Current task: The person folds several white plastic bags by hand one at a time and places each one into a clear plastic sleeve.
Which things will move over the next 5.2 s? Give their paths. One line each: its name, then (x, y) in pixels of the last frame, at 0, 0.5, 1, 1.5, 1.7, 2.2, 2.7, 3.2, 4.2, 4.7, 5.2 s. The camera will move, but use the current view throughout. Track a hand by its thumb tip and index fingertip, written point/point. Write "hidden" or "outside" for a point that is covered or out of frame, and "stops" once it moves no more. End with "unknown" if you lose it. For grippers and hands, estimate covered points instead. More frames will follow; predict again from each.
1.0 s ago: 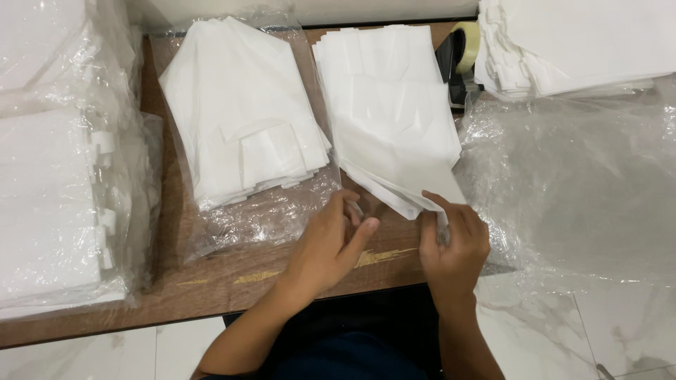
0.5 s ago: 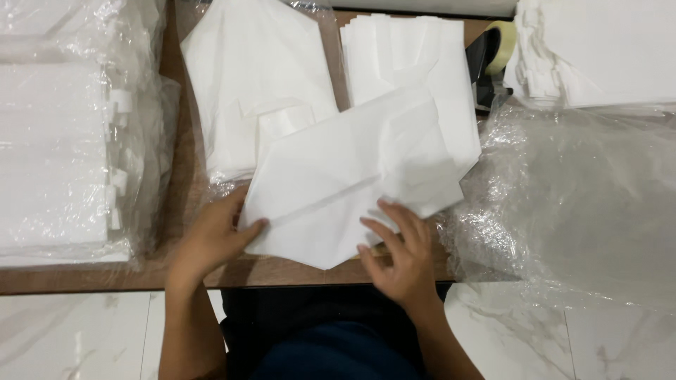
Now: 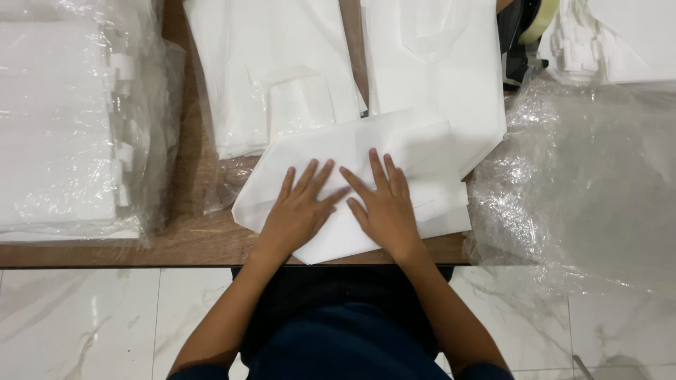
white bag with handles: (354, 185) (374, 179) (364, 181) (361, 181) (361, 183) (362, 190) (351, 199) (352, 200) (363, 222) (346, 226) (474, 161)
left hand: (332, 212)/(343, 190) (309, 211)/(294, 169) (291, 203)/(274, 160) (267, 185)/(270, 157) (270, 183)/(272, 155) (259, 178)/(273, 171) (304, 252)/(295, 219) (342, 231)/(340, 189) (300, 237)/(297, 204) (309, 227)/(333, 229) (386, 256)/(379, 210)
right hand: (350, 197)/(343, 168) (424, 173)/(429, 146) (408, 194)/(391, 184) (444, 158)/(435, 152) (433, 148)/(440, 145) (418, 147)/(419, 119) (414, 211)/(384, 202) (352, 205)/(344, 175) (422, 219)/(450, 207) (442, 251)/(431, 228) (431, 240)/(451, 212)

